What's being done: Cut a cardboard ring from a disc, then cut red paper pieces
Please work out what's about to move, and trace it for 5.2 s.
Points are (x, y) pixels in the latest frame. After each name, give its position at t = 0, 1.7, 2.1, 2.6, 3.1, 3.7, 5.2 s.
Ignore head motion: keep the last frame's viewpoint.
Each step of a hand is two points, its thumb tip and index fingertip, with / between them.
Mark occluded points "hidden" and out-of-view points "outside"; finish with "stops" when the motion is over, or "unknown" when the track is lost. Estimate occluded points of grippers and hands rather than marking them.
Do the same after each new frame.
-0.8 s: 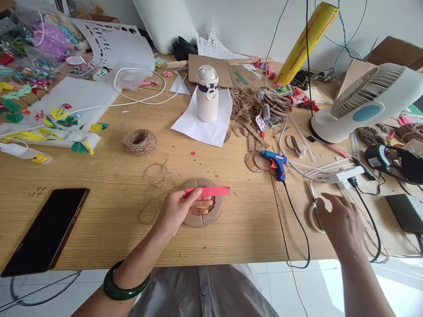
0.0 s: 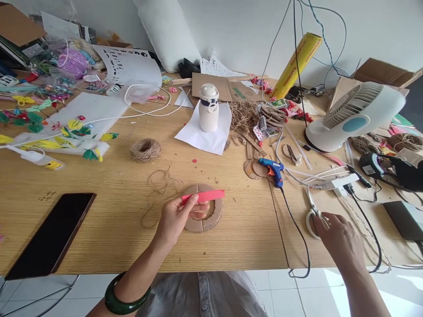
red paper strip: (204, 196) (236, 208) stops
white-handled scissors: (314, 216) (314, 216) (332, 223) (262, 214) (232, 218) (233, 219) (229, 218)
small red paper circle: (194, 161) hidden (212, 180) (215, 191) (213, 195) (216, 197) (212, 198)
left hand: (199, 195)/(201, 199) (195, 159)/(198, 156) (213, 176)/(212, 174) (216, 192)/(214, 187) (214, 194)/(209, 184) (216, 196)/(212, 182) (214, 198)/(210, 183)
right hand: (315, 215)/(318, 215) (317, 220)/(322, 217) (324, 224)/(330, 218) (254, 218)/(248, 206) (221, 226)/(218, 215) (223, 227)/(222, 225) (220, 227)/(218, 221)

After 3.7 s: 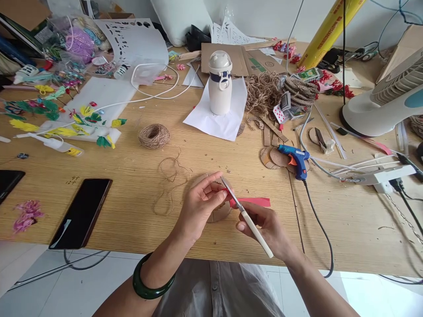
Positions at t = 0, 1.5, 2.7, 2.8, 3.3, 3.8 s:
white-handled scissors: (246, 217) (243, 215) (243, 219) (243, 219) (243, 219) (286, 211)
small red paper circle: (227, 191) (222, 193) (221, 197) (221, 197) (220, 197) (207, 148)
left hand: (227, 190)/(223, 173) (225, 191)/(221, 174) (224, 194)/(221, 176) (224, 195)/(221, 177) (224, 196)/(221, 177) (210, 152)/(211, 149)
right hand: (234, 224)/(234, 220) (231, 224)/(230, 216) (232, 228)/(231, 221) (231, 229)/(234, 224) (232, 229)/(234, 224) (273, 213)/(272, 204)

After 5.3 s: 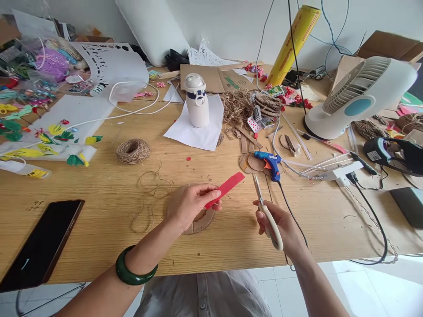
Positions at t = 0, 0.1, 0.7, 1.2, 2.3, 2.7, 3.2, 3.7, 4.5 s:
red paper strip: (224, 189) (221, 189) (213, 199) (213, 200) (210, 203) (209, 201) (211, 204) stops
white-handled scissors: (266, 211) (264, 211) (244, 215) (243, 215) (244, 218) (246, 226) (241, 222) (241, 222) (239, 228)
left hand: (223, 190)/(223, 194) (220, 190)/(220, 194) (214, 198)/(211, 204) (212, 199)/(210, 204) (212, 200)/(210, 206) (212, 199)/(211, 204) (213, 201)/(212, 208) stops
right hand: (256, 211)/(253, 206) (255, 211)/(252, 206) (231, 220)/(233, 216) (231, 222)/(233, 216) (232, 222)/(235, 222) (232, 235)/(233, 223) (228, 231)/(230, 223) (228, 230)/(232, 225) (225, 240)/(228, 227)

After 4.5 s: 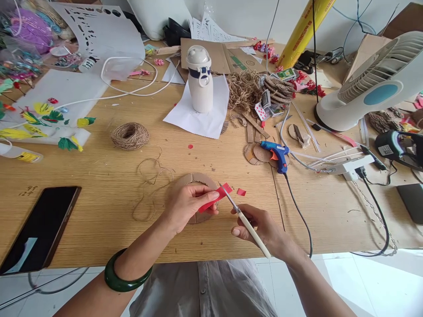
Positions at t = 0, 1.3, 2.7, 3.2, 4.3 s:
red paper strip: (215, 197) (213, 198) (222, 191) (223, 191) (211, 185)
left hand: (220, 192)/(220, 199) (220, 192)/(219, 199) (225, 194)/(226, 200) (225, 193)/(227, 198) (212, 186)/(215, 188)
right hand: (230, 233)/(232, 219) (230, 228)/(235, 222) (228, 230)/(231, 215) (229, 227)/(233, 217) (230, 220)/(233, 211)

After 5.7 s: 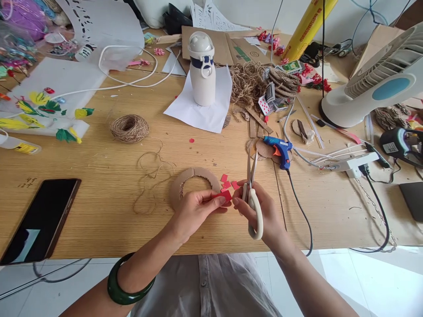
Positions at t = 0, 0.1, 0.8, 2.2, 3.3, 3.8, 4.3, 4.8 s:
cardboard ring: (195, 189) (195, 189) (195, 189) (195, 189) (197, 192) (206, 173) (226, 154) (242, 138)
red paper strip: (223, 197) (224, 198) (221, 188) (217, 187) (182, 194) (170, 195) (190, 192) (198, 182)
white-handled scissors: (252, 195) (247, 194) (248, 201) (237, 215) (273, 195) stops
left hand: (228, 197)/(232, 198) (232, 200)/(234, 201) (222, 186)/(220, 189) (218, 183)/(217, 187) (182, 195)/(183, 195) (168, 197)/(168, 197) (187, 193)/(189, 192) (198, 180)/(199, 182)
right hand: (231, 200)/(236, 188) (228, 198)/(233, 187) (232, 204)/(234, 197) (223, 220)/(228, 217) (208, 175)/(205, 171) (219, 161)/(217, 159) unknown

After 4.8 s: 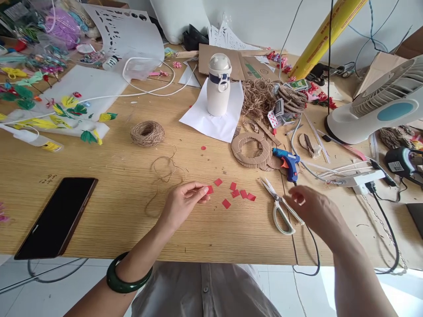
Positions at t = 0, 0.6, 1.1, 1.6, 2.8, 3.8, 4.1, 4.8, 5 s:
red paper strip: (210, 189) (190, 168) (217, 177) (229, 171) (213, 162) (215, 165) stops
white-handled scissors: (280, 207) (289, 209) (255, 187) (250, 159) (234, 175) (231, 176) stops
left hand: (210, 188)/(209, 189) (192, 167)/(191, 168) (219, 175)/(218, 177) (232, 171)/(231, 173) (214, 161)/(214, 163) stops
right hand: (284, 195)/(287, 197) (290, 216)/(291, 201) (250, 182)/(246, 176) (232, 170)/(237, 162) (218, 188)/(219, 185) (216, 191)/(219, 188) stops

